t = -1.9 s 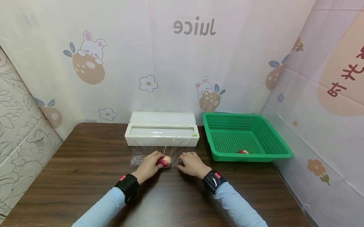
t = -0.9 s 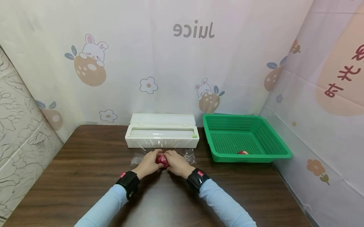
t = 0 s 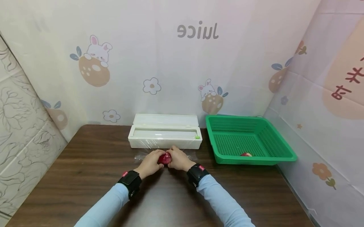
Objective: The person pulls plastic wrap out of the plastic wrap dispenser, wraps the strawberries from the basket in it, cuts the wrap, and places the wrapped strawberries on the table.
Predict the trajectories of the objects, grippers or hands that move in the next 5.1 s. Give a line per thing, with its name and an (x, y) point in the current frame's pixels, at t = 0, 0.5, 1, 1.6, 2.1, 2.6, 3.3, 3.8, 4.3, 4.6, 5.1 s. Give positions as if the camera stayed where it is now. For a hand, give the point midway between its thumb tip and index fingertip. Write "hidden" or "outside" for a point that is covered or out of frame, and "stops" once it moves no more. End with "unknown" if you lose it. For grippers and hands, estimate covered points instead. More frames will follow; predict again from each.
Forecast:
left hand: (170, 160) (170, 159) (170, 157) (170, 157) (170, 156) (170, 156) (169, 156) (169, 154) (170, 152) stops
right hand: (172, 160) (173, 159) (173, 158) (173, 156) (173, 156) (173, 155) (171, 156) (172, 154) stops

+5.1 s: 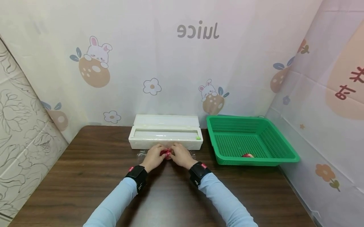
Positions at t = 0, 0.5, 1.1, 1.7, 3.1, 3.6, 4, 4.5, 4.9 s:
red strawberry: (167, 154) (167, 151) (167, 146) stops
clear plastic wrap sheet: (167, 154) (167, 143) stops
left hand: (172, 153) (185, 145) (203, 139) stops
right hand: (174, 154) (191, 142) (204, 139) (202, 142) (201, 141) (203, 141) (204, 141) (204, 142) (201, 143)

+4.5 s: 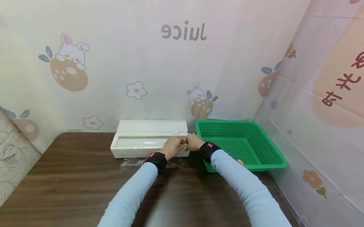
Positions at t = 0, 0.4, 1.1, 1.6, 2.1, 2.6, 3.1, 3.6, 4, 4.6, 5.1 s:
small green cutter slider: (185, 144) (185, 144) (180, 145) (176, 145) (176, 145) (176, 145) (174, 145) (173, 145) (168, 146) (168, 146) (158, 146)
left hand: (190, 145) (190, 145) (191, 145) (183, 146) (181, 145) (182, 145) (182, 145) (180, 146) (175, 146) (173, 145) (162, 145)

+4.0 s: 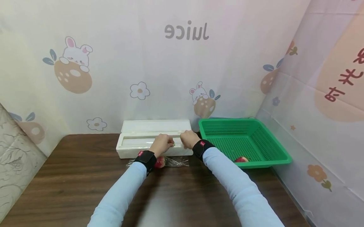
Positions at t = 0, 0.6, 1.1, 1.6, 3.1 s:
small green cutter slider: (173, 145) (173, 145) (163, 145) (158, 144) (121, 145)
left hand: (179, 145) (178, 144) (167, 145) (164, 144) (127, 146)

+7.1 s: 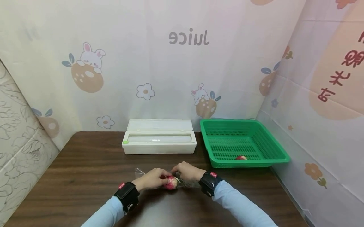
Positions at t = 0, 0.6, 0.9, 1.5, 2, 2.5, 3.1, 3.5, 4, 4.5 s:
red strawberry: (170, 183) (170, 184) (170, 186) (171, 184) (171, 182) (169, 180) (168, 178) (168, 176) stops
clear plastic wrap sheet: (170, 181) (170, 183) (170, 185) (171, 184) (171, 182) (169, 180) (168, 178) (168, 176) stops
left hand: (176, 180) (178, 185) (178, 187) (178, 184) (177, 183) (176, 181) (174, 177) (173, 178) (172, 175) (169, 176)
right hand: (181, 176) (178, 178) (179, 178) (179, 176) (179, 172) (176, 182) (176, 178) (176, 175) stops

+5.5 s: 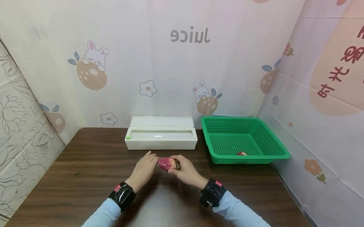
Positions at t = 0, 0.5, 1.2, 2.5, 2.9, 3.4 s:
red strawberry: (167, 164) (165, 160) (160, 159) (158, 163) (156, 164) (158, 161)
clear plastic wrap sheet: (168, 164) (166, 160) (161, 159) (159, 163) stops
left hand: (161, 163) (157, 159) (159, 147) (159, 152) (156, 152) (155, 150)
right hand: (174, 165) (173, 163) (168, 162) (167, 165) stops

